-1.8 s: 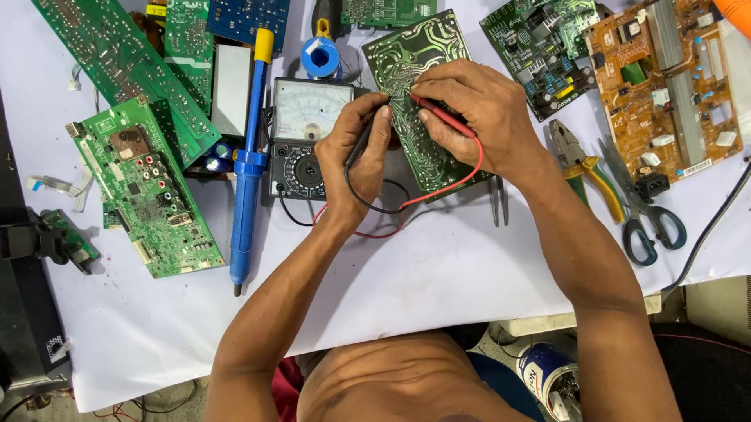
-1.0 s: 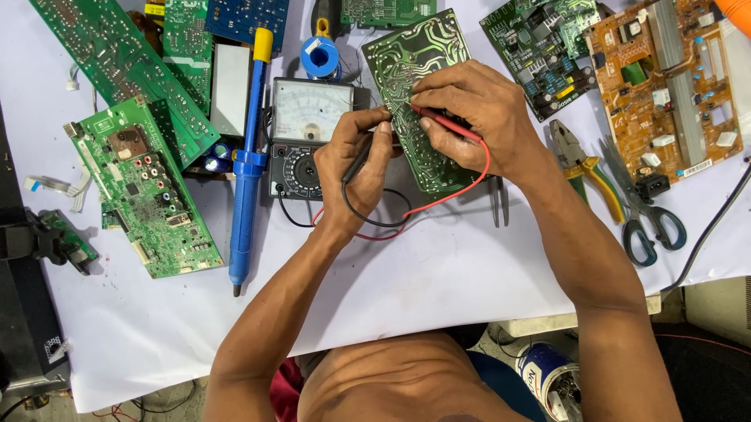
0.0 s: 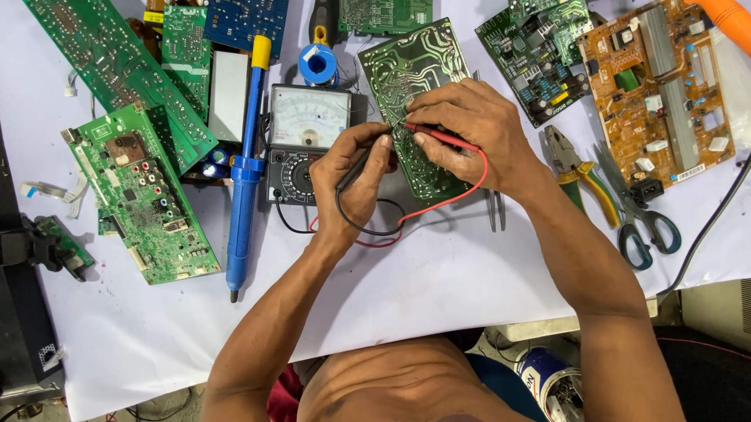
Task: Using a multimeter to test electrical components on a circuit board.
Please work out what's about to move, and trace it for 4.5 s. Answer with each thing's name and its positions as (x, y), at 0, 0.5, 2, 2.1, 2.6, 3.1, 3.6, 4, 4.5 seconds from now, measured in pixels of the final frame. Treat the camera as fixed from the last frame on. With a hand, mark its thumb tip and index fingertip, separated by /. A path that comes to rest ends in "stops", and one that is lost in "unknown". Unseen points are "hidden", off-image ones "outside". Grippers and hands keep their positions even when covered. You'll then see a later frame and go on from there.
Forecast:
left hand: (386, 141)/(388, 131) (387, 143)/(389, 130) (377, 140)/(379, 132) (382, 142)/(384, 132) (374, 140)/(377, 132) (381, 143)/(383, 135) (387, 148)/(390, 146) stops
right hand: (414, 131)/(409, 120) (413, 143)/(413, 128) (416, 134)/(418, 123) (411, 135)/(412, 124) (419, 143)/(416, 133) (420, 137)/(419, 130) (420, 139)/(422, 132) (422, 132)/(423, 123) (419, 139)/(421, 130)

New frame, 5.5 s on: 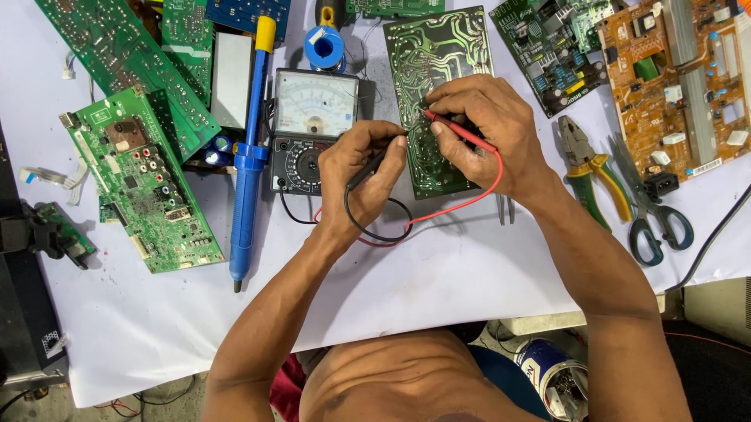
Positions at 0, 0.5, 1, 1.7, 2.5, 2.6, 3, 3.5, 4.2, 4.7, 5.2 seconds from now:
red multimeter probe: (461, 131) (460, 137) (461, 140) (463, 138) (470, 138) (469, 140) (476, 144) (480, 140) (483, 145) (482, 141) (477, 138)
right hand: (433, 121)/(435, 112) (428, 127)/(430, 118) (429, 131)/(430, 123) (435, 124)/(435, 119) (443, 130)/(442, 124) (439, 131)/(440, 124) (447, 139)/(444, 136) (452, 135)/(446, 131) (454, 142)/(446, 141) (452, 136)/(448, 133) (448, 134)/(442, 128)

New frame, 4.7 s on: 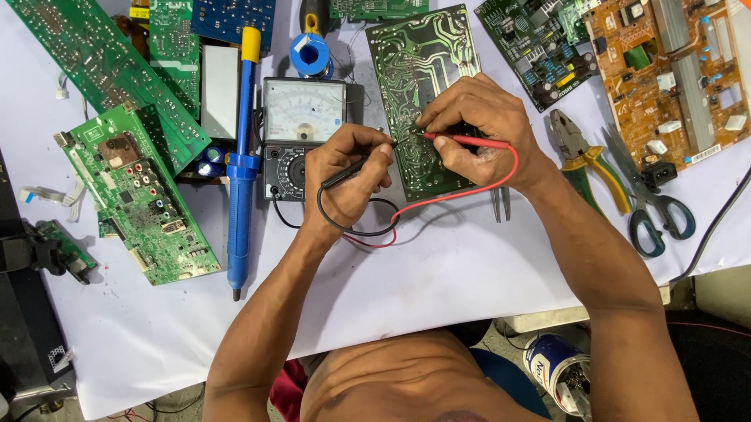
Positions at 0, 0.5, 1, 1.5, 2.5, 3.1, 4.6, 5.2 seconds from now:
red multimeter probe: (467, 140) (462, 137) (461, 131) (460, 130) (462, 129) (462, 129) (461, 130) (457, 125)
left hand: (386, 150)/(389, 149) (386, 148)/(389, 148) (381, 144)/(384, 141) (387, 138)/(390, 134) (391, 136)/(392, 129) (395, 138)/(396, 131) (395, 137)/(398, 130) (380, 130)/(385, 125)
right hand: (437, 137)/(433, 134) (433, 135)/(427, 129) (432, 126)/(429, 120) (430, 124)/(428, 117) (432, 119)/(430, 113) (433, 123)/(429, 116) (433, 120)/(433, 114) (428, 115)/(428, 105)

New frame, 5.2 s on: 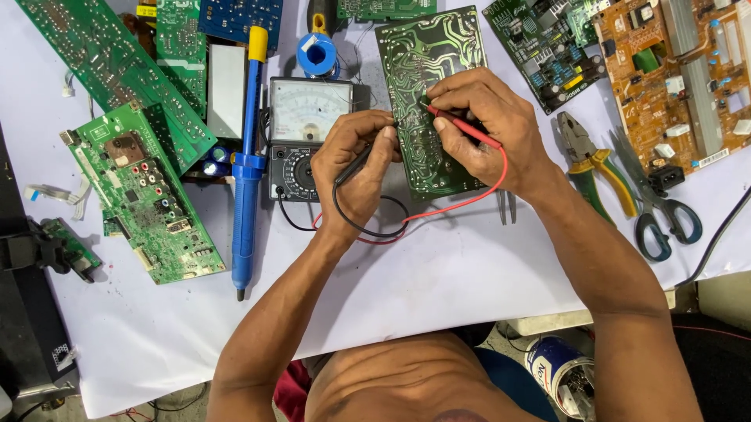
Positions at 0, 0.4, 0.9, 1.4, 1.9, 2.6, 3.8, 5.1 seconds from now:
red multimeter probe: (465, 127) (459, 122) (448, 128) (449, 134) (452, 137) (455, 139) (455, 139) (461, 139)
left hand: (387, 132)/(393, 126) (385, 125)/(388, 119) (385, 125)/(388, 117) (381, 126)/(384, 121) (378, 126)/(383, 121) (378, 127)/(383, 125) (393, 142)/(395, 142) (391, 141)/(393, 138)
right hand: (436, 117)/(437, 107) (429, 119)/(427, 103) (422, 123)/(418, 105) (423, 129)/(419, 115) (427, 130)/(421, 119) (427, 137)/(424, 124) (427, 136)/(425, 122) (432, 134)/(430, 127)

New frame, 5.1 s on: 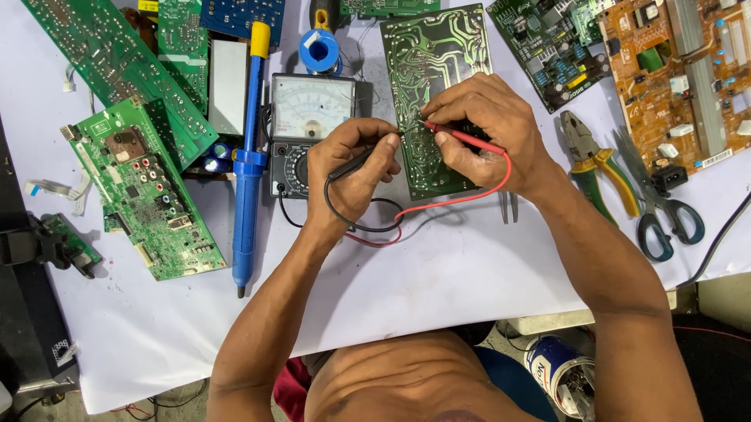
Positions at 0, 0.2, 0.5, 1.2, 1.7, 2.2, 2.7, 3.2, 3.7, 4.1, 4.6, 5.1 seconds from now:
red multimeter probe: (465, 137) (465, 135) (468, 138) (465, 144) (466, 147) (463, 147) (465, 153) (466, 151) (462, 151) (462, 151) (450, 147) (451, 150)
black multimeter probe: (352, 164) (353, 165) (350, 164) (356, 164) (353, 165) (349, 161) (349, 160) (352, 162) (348, 162) (344, 161) (350, 161) (336, 159)
right hand: (435, 132)/(433, 125) (438, 127)/(435, 119) (437, 131)/(434, 125) (433, 139)/(427, 134) (434, 143)/(429, 141) (433, 144)/(429, 138) (428, 150)/(428, 148) (433, 149)/(431, 145) (428, 151)/(425, 143) (432, 150)/(427, 144) (419, 139)/(420, 131) (420, 143)/(418, 139)

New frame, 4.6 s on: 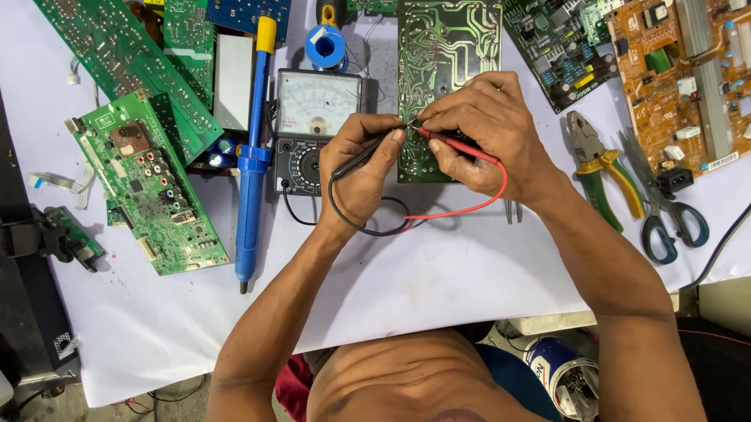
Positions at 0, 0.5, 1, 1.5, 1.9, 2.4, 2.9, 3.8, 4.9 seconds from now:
red multimeter probe: (459, 145) (460, 149) (463, 132) stops
black multimeter probe: (357, 158) (344, 156) (339, 154) (336, 148) (343, 149) stops
left hand: (398, 134)/(398, 126) (389, 140)/(392, 140) (390, 138)/(390, 143) (388, 131)/(393, 136) (392, 132)/(394, 132) (400, 141)/(398, 147) (398, 140)/(396, 146) (399, 139)/(397, 145) (394, 132)/(398, 129)
right hand: (428, 137)/(428, 129) (429, 141)/(426, 137) (433, 129)/(432, 118) (429, 128)/(428, 116) (429, 135)/(424, 122) (432, 131)/(430, 119) (431, 127)/(431, 118) (432, 124)/(430, 113) (432, 122)/(430, 109)

